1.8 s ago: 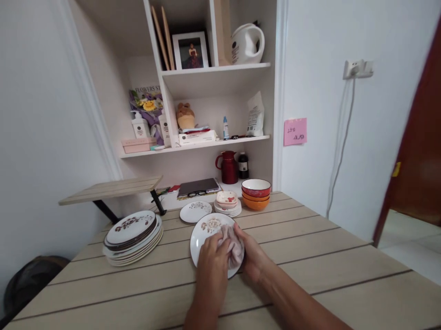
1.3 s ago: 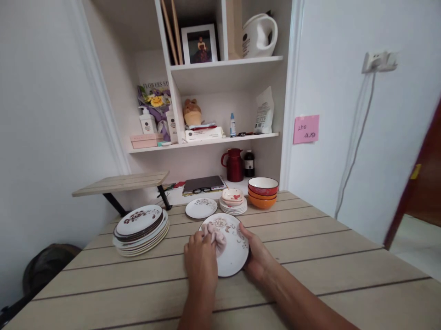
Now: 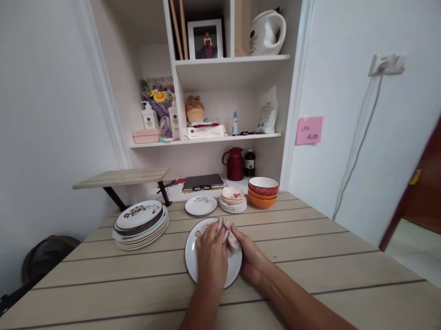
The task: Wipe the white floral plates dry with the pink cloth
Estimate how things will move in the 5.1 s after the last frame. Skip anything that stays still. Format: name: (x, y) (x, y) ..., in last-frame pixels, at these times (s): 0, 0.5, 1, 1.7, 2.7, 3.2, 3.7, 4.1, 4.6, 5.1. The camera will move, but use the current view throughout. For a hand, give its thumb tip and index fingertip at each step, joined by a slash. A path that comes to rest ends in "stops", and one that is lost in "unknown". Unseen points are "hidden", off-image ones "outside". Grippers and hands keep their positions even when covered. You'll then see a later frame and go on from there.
white floral plate: (214, 254) (229, 232) (226, 238) (229, 227) (229, 230) (227, 236) (227, 237) (218, 247) (230, 233) (219, 248)
pink cloth: (227, 235) (230, 242) (234, 246) (245, 247) (230, 224) (237, 242) (237, 249) (231, 240) (227, 238) (212, 232)
left hand: (221, 241)/(227, 227) (224, 244)/(234, 239) (228, 247)/(233, 240) (238, 247)/(244, 239) (213, 231)/(220, 223) (232, 244)/(242, 238) (234, 264)/(243, 243) (228, 244)/(234, 233) (223, 247)/(229, 232) (209, 236)/(211, 224)
right hand: (229, 224)/(215, 231) (246, 213)/(229, 217) (243, 218)/(225, 224) (246, 215)/(230, 222) (247, 215)/(231, 215) (242, 218)/(228, 224) (241, 217)/(225, 224) (235, 218)/(218, 226) (246, 214)/(231, 217) (232, 223)/(220, 229)

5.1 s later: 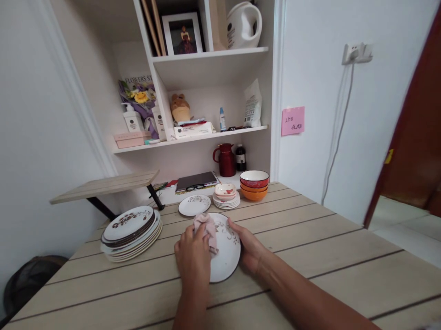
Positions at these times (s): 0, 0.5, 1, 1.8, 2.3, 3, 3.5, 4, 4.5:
white floral plate: (214, 247) (213, 247) (225, 229) (224, 232) (219, 240) (218, 244) (210, 257) (213, 253) (217, 243)
pink cloth: (206, 232) (228, 239) (229, 243) (225, 239) (207, 235) (210, 236) (215, 241) (226, 244) (218, 242)
left hand: (203, 237)/(204, 225) (223, 239)/(231, 231) (224, 244)/(231, 239) (222, 242)/(228, 231) (204, 236)/(208, 229) (206, 236)/(209, 229) (211, 237)/(216, 230) (221, 240)/(227, 234) (214, 241)/(220, 236)
right hand: (225, 221)/(214, 228) (227, 217)/(214, 226) (239, 212)/(224, 216) (237, 212)/(222, 217) (232, 217)/(218, 222) (229, 219)/(215, 226) (222, 223)/(210, 233) (225, 222)/(212, 231) (229, 220)/(215, 227)

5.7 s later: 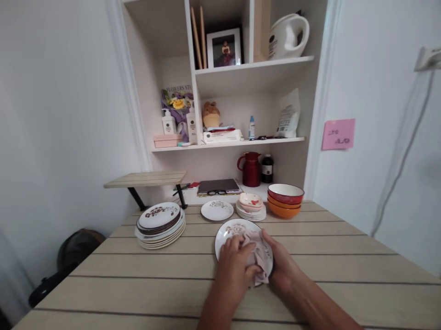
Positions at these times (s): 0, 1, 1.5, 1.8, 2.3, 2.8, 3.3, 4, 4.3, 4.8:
white floral plate: (243, 250) (240, 262) (243, 247) (249, 242) (237, 260) (246, 243) (245, 246) (243, 250) (240, 252) (243, 250)
pink cloth: (256, 257) (253, 255) (247, 250) (249, 239) (240, 248) (260, 254) (235, 244) (233, 242) (258, 257) (240, 245)
left hand: (258, 270)/(257, 245) (253, 261)/(250, 243) (245, 249)/(242, 232) (245, 265)/(248, 238) (234, 242)/(241, 238) (254, 261)/(262, 249) (233, 246)/(236, 239) (229, 243)/(232, 236) (248, 254)/(258, 247) (234, 246)/(239, 240)
right hand: (256, 231)/(243, 236) (247, 238)/(241, 244) (256, 231)/(243, 233) (263, 227)/(248, 228) (249, 230)/(236, 236) (262, 225)/(246, 229) (261, 228)/(246, 230) (257, 229)/(244, 232) (255, 229)/(243, 236) (258, 228)/(244, 232)

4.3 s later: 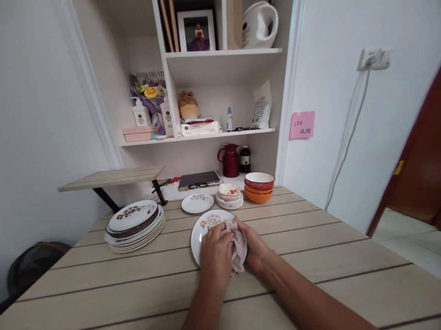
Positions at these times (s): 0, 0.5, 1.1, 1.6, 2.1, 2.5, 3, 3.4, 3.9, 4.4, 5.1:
white floral plate: (218, 242) (222, 239) (219, 246) (227, 230) (214, 253) (226, 230) (213, 250) (224, 233) (217, 249) (228, 228) (223, 237)
pink cloth: (235, 244) (219, 235) (211, 235) (241, 247) (219, 237) (236, 243) (226, 238) (236, 242) (210, 230) (241, 241) (235, 232)
left hand: (226, 242)/(235, 235) (213, 237)/(218, 231) (206, 232)/(211, 228) (242, 251)/(245, 242) (213, 234)/(220, 229) (229, 241)/(233, 234) (220, 237)/(227, 226) (230, 246)/(238, 240) (205, 230)/(208, 222) (240, 247)/(245, 236) (241, 245)/(239, 228)
right hand: (232, 218)/(221, 226) (235, 217)/(222, 222) (229, 220)/(218, 226) (242, 213)/(228, 221) (228, 221)/(213, 227) (241, 212)/(225, 218) (228, 220)/(215, 225) (240, 214)/(225, 219) (229, 220)/(215, 226) (242, 212)/(228, 218) (236, 216)/(224, 220)

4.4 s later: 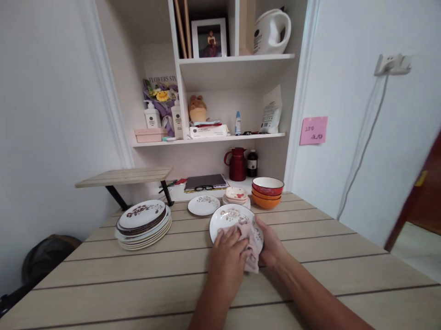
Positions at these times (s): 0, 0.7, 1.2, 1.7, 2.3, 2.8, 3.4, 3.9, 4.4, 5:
white floral plate: (236, 232) (231, 240) (225, 249) (240, 230) (235, 233) (226, 249) (233, 240) (228, 244) (236, 233) (231, 239)
pink cloth: (249, 246) (243, 237) (227, 231) (241, 243) (252, 245) (228, 230) (235, 239) (236, 233) (234, 234) (241, 233)
left hand: (249, 252)/(253, 241) (249, 250)/(247, 233) (231, 235)/(229, 223) (238, 242)/(241, 234) (258, 258)/(260, 240) (231, 237)/(227, 222) (235, 239)/(239, 233) (241, 246)/(237, 223) (239, 239)/(241, 234) (247, 250)/(251, 234)
right hand: (250, 216)/(236, 222) (244, 220)/(231, 223) (239, 223)/(226, 227) (254, 214)/(241, 215) (249, 217)/(235, 225) (239, 223)/(226, 227) (245, 220)/(232, 224) (237, 227)/(228, 228) (250, 217)/(237, 218) (244, 218)/(231, 222)

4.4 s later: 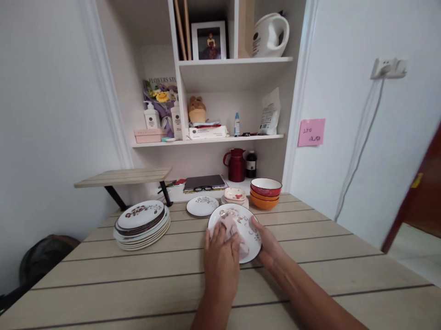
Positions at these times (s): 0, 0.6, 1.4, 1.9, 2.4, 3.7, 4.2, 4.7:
white floral plate: (234, 234) (229, 239) (231, 234) (229, 240) (238, 229) (225, 250) (238, 231) (223, 246)
pink cloth: (232, 235) (239, 233) (249, 240) (225, 230) (242, 242) (214, 228) (248, 250) (232, 254)
left hand: (237, 239)/(239, 234) (245, 251)/(249, 234) (260, 263)/(261, 241) (233, 237)/(232, 228) (248, 248)/(252, 249) (223, 241)/(218, 218) (255, 254)/(254, 237) (231, 242)/(232, 223)
right hand: (248, 218)/(235, 219) (243, 219)/(229, 222) (245, 218)/(233, 225) (243, 218)/(230, 222) (253, 212)/(238, 214) (236, 226)/(226, 230) (251, 215)/(239, 218) (237, 223)/(225, 225)

